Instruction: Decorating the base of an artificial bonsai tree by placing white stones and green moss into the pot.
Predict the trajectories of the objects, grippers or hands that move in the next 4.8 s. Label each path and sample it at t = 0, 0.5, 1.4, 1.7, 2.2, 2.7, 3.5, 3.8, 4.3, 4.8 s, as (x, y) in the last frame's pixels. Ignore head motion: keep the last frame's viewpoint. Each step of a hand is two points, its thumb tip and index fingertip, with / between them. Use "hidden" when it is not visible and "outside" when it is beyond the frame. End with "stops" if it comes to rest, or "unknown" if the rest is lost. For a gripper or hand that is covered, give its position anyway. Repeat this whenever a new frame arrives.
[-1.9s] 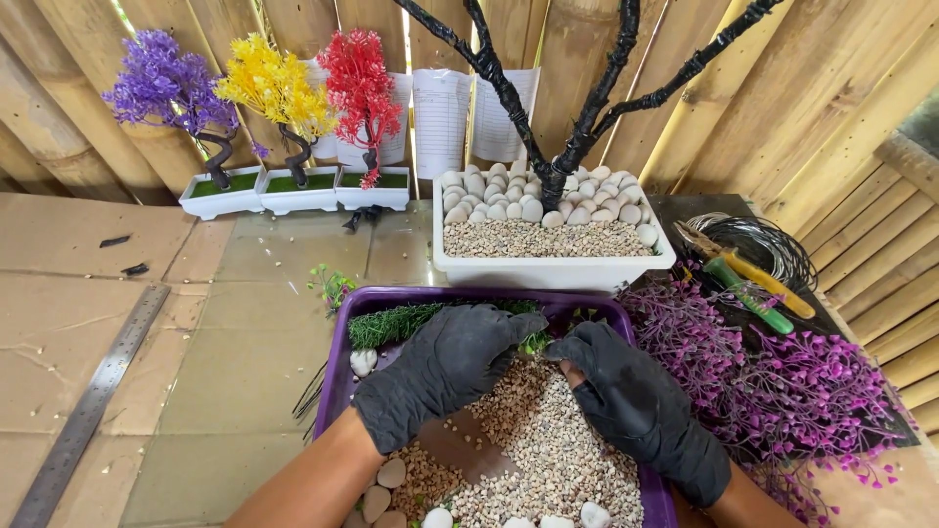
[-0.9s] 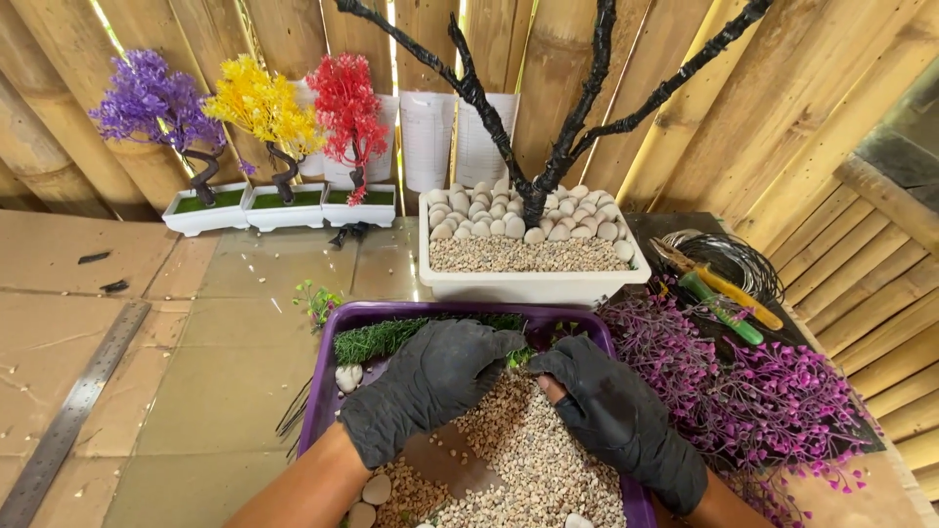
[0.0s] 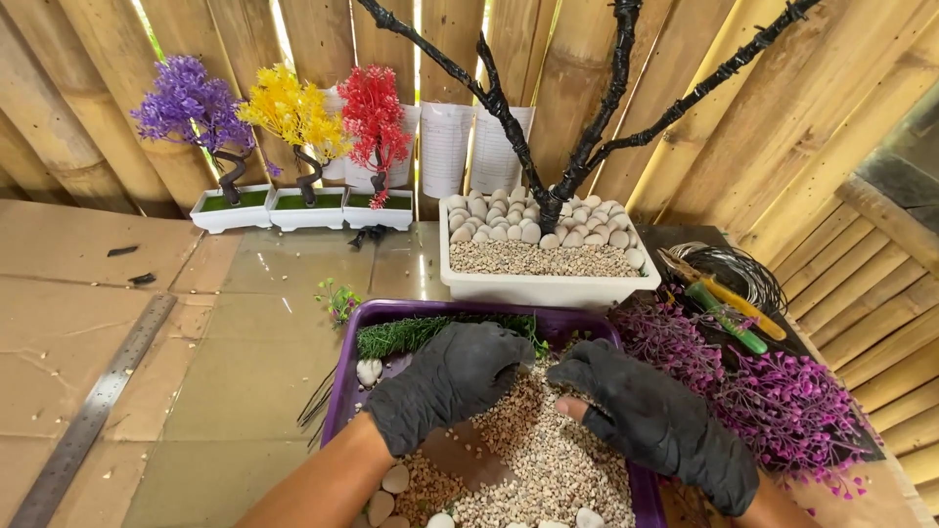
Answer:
small green leafy sprig: (540, 349) (523, 364) (530, 368) (530, 356) (548, 330) (538, 354) (541, 334) (540, 335) (543, 332) (548, 346)
left hand: (506, 364)/(526, 366) (505, 366)/(525, 359) (508, 367)/(532, 363) (506, 361)/(522, 361) (502, 360)/(536, 343) (512, 350)/(536, 342) (520, 373)/(530, 376) (518, 364)/(527, 370) (528, 372)/(532, 372) (530, 365)/(546, 369)
right hand: (559, 402)/(548, 370) (526, 417)/(526, 349) (528, 420)/(519, 368) (532, 421)/(528, 356) (550, 415)/(557, 323) (562, 426)/(562, 354) (533, 427)/(530, 362) (554, 461)/(553, 383) (573, 416)/(597, 389) (599, 383)/(581, 344)

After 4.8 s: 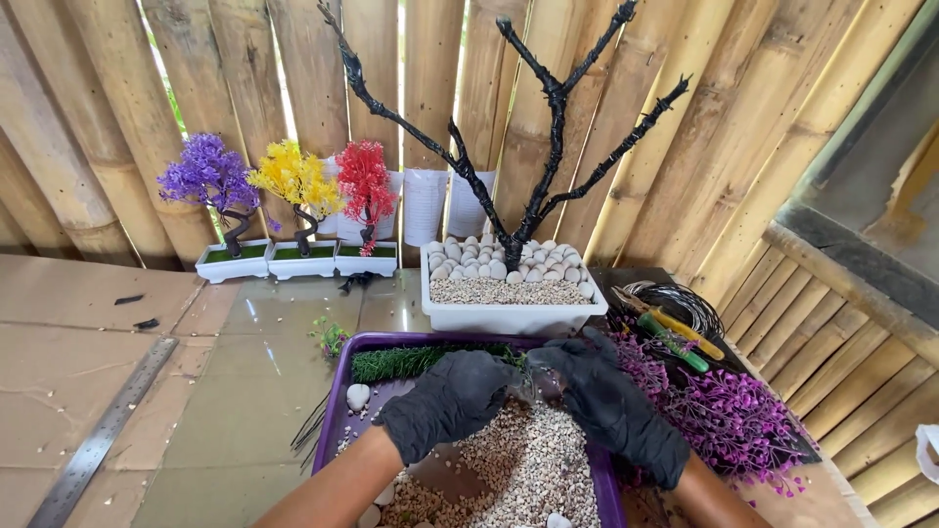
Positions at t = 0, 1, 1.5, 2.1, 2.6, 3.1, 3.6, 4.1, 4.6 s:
small green leafy sprig: (518, 361) (543, 373) (533, 386) (509, 347) (509, 347) (509, 347) (505, 376) stops
left hand: (502, 375)/(516, 379) (517, 386)/(523, 365) (509, 382)/(514, 368) (489, 392)/(503, 376) (504, 391)/(515, 376) (515, 380)/(520, 365) (500, 374)/(509, 353) (497, 369)/(508, 359) (503, 367)/(496, 354)
right hand: (560, 385)/(542, 350) (565, 394)/(562, 368) (530, 393)/(527, 362) (540, 385)/(541, 367) (527, 360)/(531, 353) (546, 353)/(551, 345) (538, 380)/(541, 371) (545, 368)/(550, 356) (539, 384)/(543, 371)

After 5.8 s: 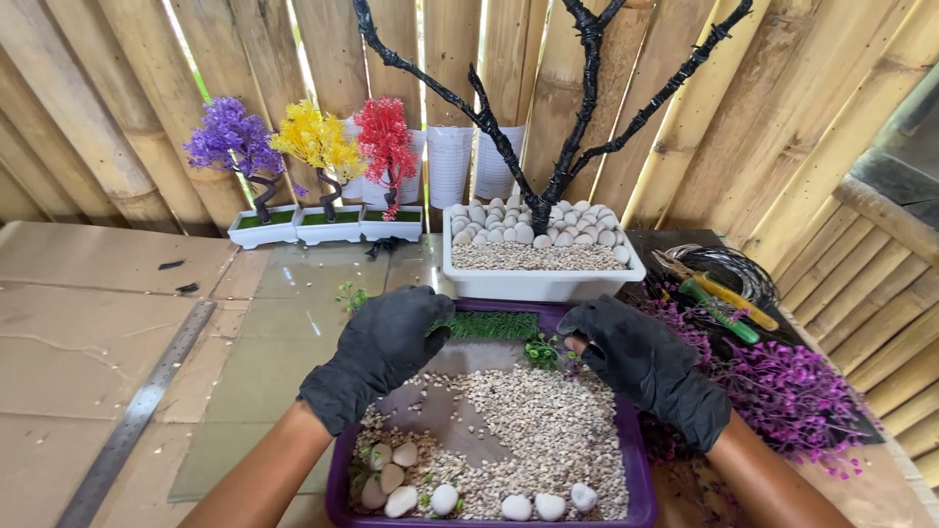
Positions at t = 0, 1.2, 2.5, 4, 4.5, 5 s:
left hand: (444, 331)/(448, 313) (399, 336)/(395, 319) (435, 379)/(433, 364) (566, 319)/(588, 252) (584, 308)/(602, 253) (571, 313)/(596, 242)
right hand: (557, 344)/(562, 300) (507, 371)/(498, 354) (538, 253)/(545, 294) (634, 191)/(613, 191) (625, 202)/(617, 203) (609, 232)/(604, 217)

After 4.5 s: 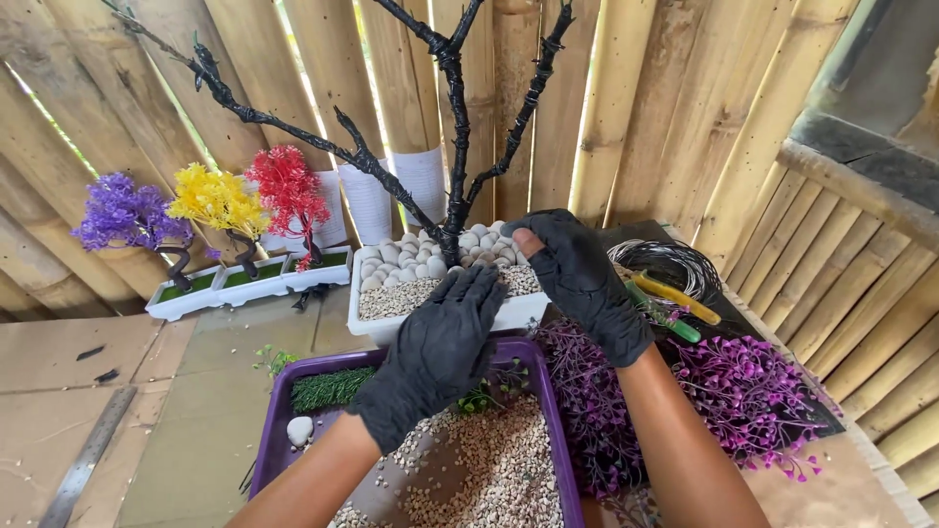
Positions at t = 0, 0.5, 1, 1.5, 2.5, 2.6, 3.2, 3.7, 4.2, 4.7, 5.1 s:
left hand: (499, 344)/(506, 284) (491, 348)/(502, 271) (535, 340)/(535, 269) (528, 328)/(536, 270) (512, 323)/(519, 252) (504, 320)/(510, 242) (516, 334)/(524, 270) (526, 322)/(522, 246) (537, 335)/(539, 259) stops
right hand: (513, 230)/(511, 229) (511, 260)/(506, 244) (520, 261)/(528, 224) (523, 248)/(526, 225) (521, 240)/(528, 224) (523, 237)/(528, 221) (521, 239)/(529, 224) (516, 246)/(526, 226) stops

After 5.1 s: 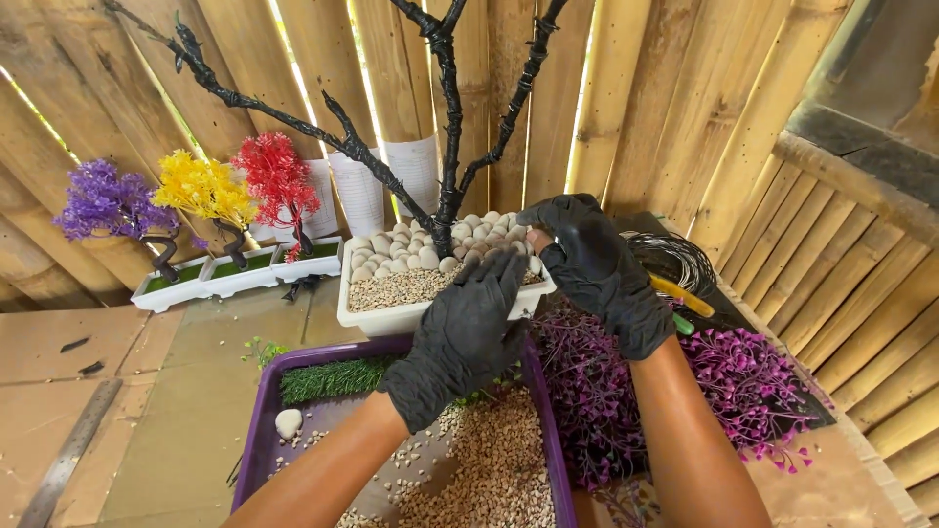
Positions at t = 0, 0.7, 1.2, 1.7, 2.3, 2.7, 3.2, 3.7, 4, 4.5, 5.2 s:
left hand: (525, 324)/(527, 252) (475, 322)/(476, 253) (425, 340)/(422, 275) (396, 345)/(383, 287) (393, 350)/(382, 286) (389, 344)/(368, 279) (381, 321)/(337, 272) (378, 319)/(360, 265) (389, 336)/(380, 281) (407, 335)/(389, 274) (399, 321)/(380, 272)
right hand: (508, 234)/(524, 209) (509, 231)/(524, 205) (502, 230)/(508, 207) (456, 523)/(455, 447) (432, 462)/(466, 471) (402, 375)/(437, 394) (328, 272)/(358, 276) (356, 257)/(381, 256) (404, 240)/(435, 250) (348, 246)/(379, 257) (369, 245)/(382, 239)

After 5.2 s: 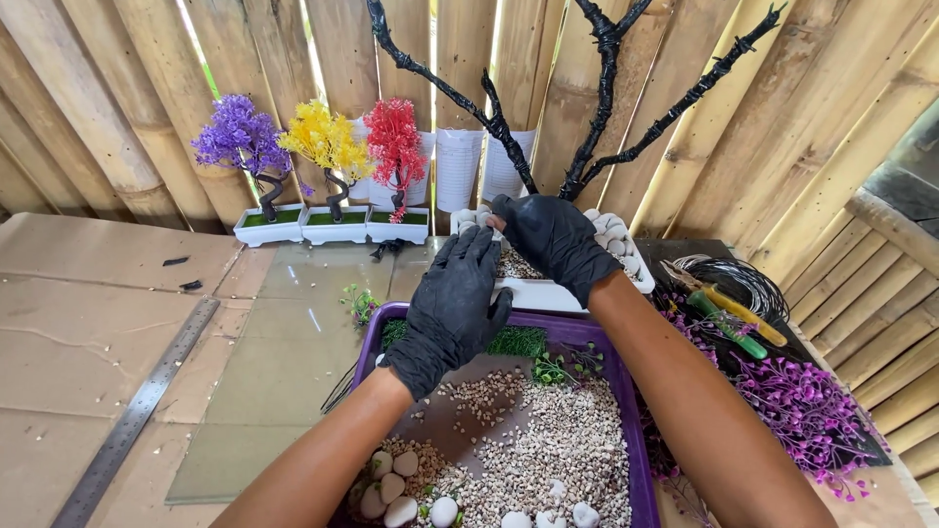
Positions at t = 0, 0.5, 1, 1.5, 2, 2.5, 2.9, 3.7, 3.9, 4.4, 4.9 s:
left hand: (510, 289)/(502, 240) (517, 281)/(513, 246) (506, 287)/(496, 239) (520, 296)/(504, 245) (539, 298)/(527, 247) (529, 298)/(516, 249) (549, 302)/(540, 243) (550, 310)/(557, 246) (545, 315)/(552, 253) (546, 308)/(551, 253) (537, 316)/(550, 254)
right hand: (490, 215)/(496, 213) (500, 215)/(506, 212) (482, 216)/(490, 216) (477, 211)/(488, 207) (490, 224)/(484, 196) (491, 225)/(492, 208) (517, 206)/(514, 193) (601, 225)/(607, 224) (584, 328)/(587, 339) (561, 431)/(561, 435) (556, 245)/(558, 240)

